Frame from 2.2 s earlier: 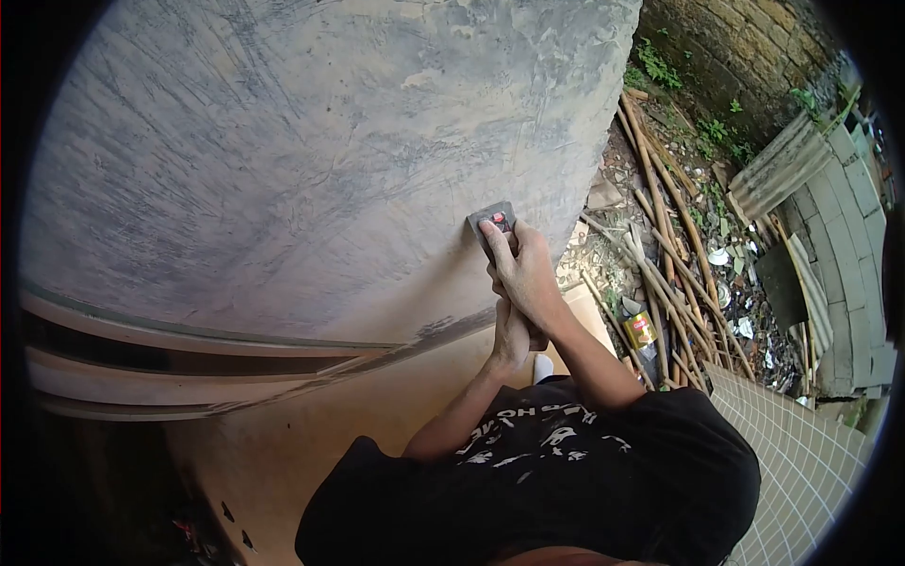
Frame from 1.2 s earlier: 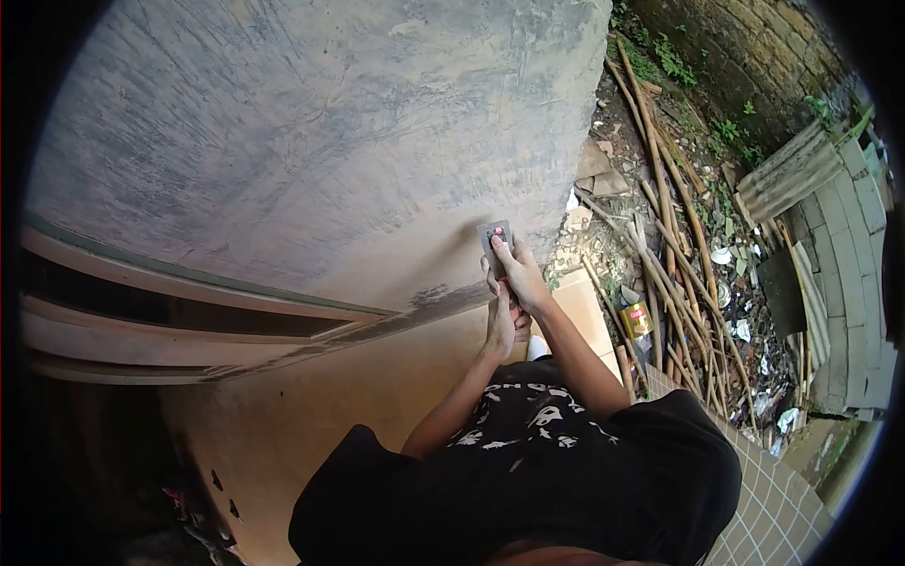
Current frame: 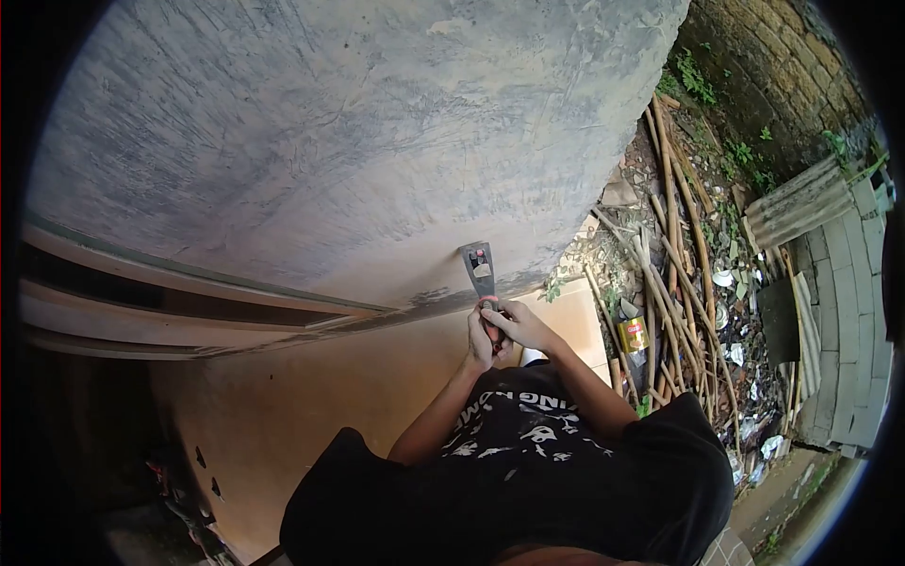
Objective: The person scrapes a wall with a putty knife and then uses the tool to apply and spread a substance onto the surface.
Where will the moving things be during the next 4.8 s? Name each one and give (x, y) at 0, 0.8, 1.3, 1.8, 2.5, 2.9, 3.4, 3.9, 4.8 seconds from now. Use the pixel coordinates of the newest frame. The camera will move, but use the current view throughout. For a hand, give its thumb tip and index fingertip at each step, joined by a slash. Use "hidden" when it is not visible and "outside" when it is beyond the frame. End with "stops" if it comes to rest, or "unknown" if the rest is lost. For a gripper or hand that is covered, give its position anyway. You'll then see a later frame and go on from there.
metal putty knife: (485, 290) (449, 297) (408, 306) (406, 310) (413, 304) (415, 301) (403, 287) (418, 293) (419, 298)
left hand: (476, 301)/(505, 324) (434, 328)/(466, 308) (396, 322)/(418, 313) (390, 321)/(412, 326) (400, 322)/(426, 309) (409, 317)/(425, 305) (410, 308)/(429, 299) (416, 302)/(435, 297) (420, 313)/(433, 311)
right hand: (487, 313)/(484, 316) (450, 319)/(452, 313) (405, 315)/(400, 329) (396, 326)/(398, 329) (409, 309)/(410, 327) (405, 308)/(409, 330) (390, 291)/(401, 311) (408, 297)/(417, 319) (416, 301)/(421, 327)

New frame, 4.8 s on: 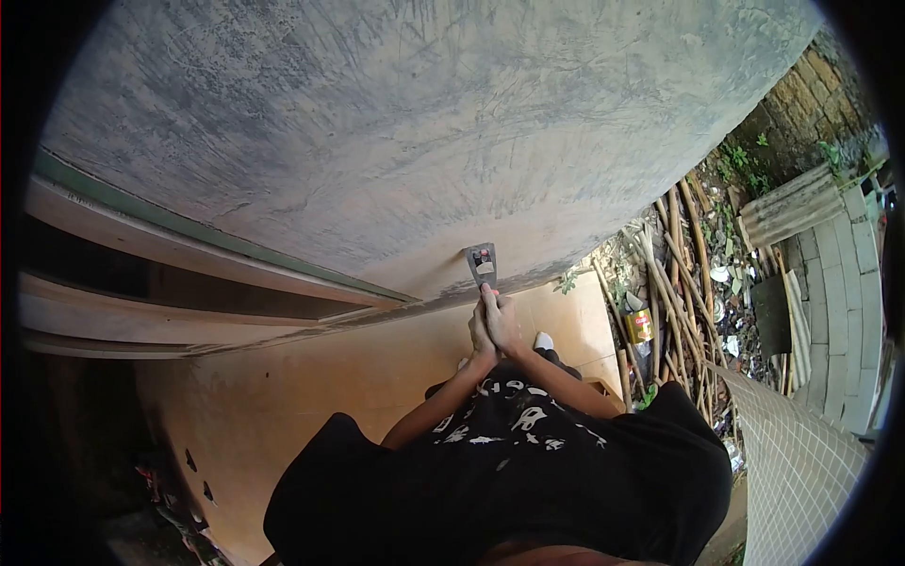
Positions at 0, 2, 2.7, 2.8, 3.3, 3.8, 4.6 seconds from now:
metal putty knife: (486, 283) (482, 283) (479, 284) (482, 283) (478, 281) (479, 283) (452, 265)
left hand: (487, 299)/(502, 297) (476, 301)/(491, 296) (471, 306)/(488, 295) (475, 299)/(492, 290) (474, 301)/(490, 295) (475, 313)/(490, 307) (452, 281)/(470, 276)

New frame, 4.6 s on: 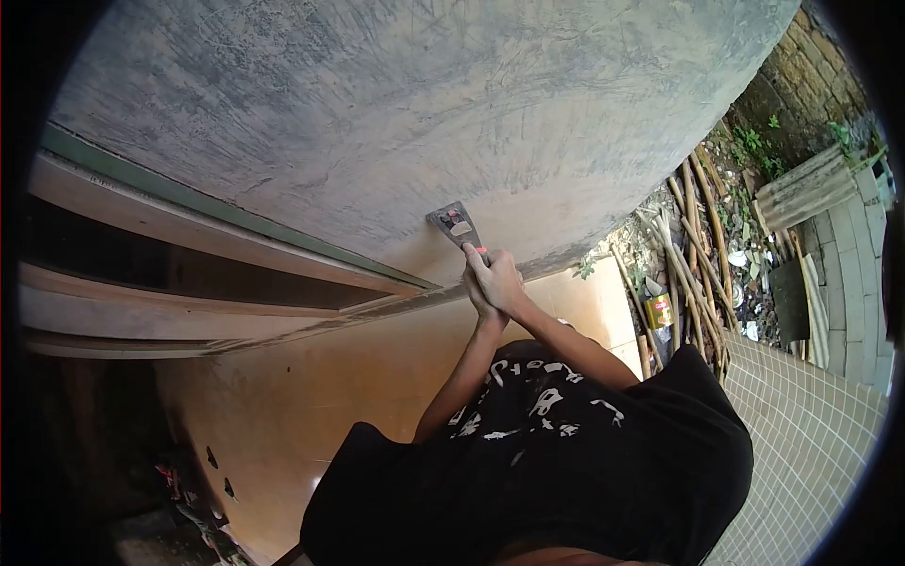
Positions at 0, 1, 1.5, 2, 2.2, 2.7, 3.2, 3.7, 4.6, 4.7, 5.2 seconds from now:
metal putty knife: (471, 245) (497, 262) (504, 262) (498, 261) (497, 263) (492, 263) (489, 261) (454, 239) (493, 265) stops
left hand: (471, 262)/(489, 257) (491, 278)/(510, 273) (497, 279)/(521, 278) (481, 288)/(504, 284) (457, 321)/(478, 315) (470, 286)/(484, 278) (485, 277)/(500, 270) (466, 260)/(500, 254) (495, 286)/(503, 278) stops
right hand: (468, 248)/(483, 275) (497, 265)/(503, 293) (503, 268)/(515, 288) (494, 263)/(501, 290) (494, 266)/(502, 297) (488, 268)/(492, 297) (483, 264)/(488, 294) (448, 243)/(467, 264) (487, 272)/(493, 301) stops

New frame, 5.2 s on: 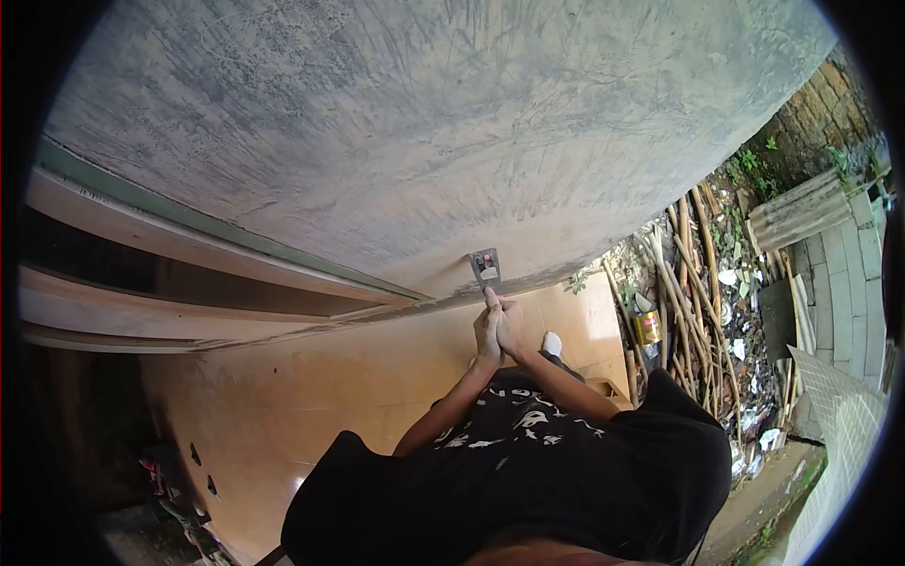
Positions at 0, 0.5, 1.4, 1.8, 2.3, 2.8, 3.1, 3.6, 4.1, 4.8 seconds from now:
metal putty knife: (491, 286) (482, 274) (468, 268) (485, 287) (474, 264) (490, 285) (491, 285) (492, 287) (490, 287) (485, 284)
left hand: (492, 308)/(499, 300) (484, 290)/(489, 283) (467, 289)/(479, 278) (487, 308)/(496, 300) (479, 288)/(486, 278) (491, 307)/(501, 297) (492, 307)/(503, 298) (488, 304)/(504, 297) (486, 306)/(503, 300) (483, 302)/(495, 292)
right hand: (486, 295)/(491, 322) (478, 277)/(481, 304) (462, 273)/(473, 299) (483, 292)/(487, 320) (470, 275)/(478, 301) (488, 291)/(491, 318) (488, 292)/(490, 319) (486, 294)/(492, 320) (488, 293)/(492, 322) (477, 289)/(486, 316)

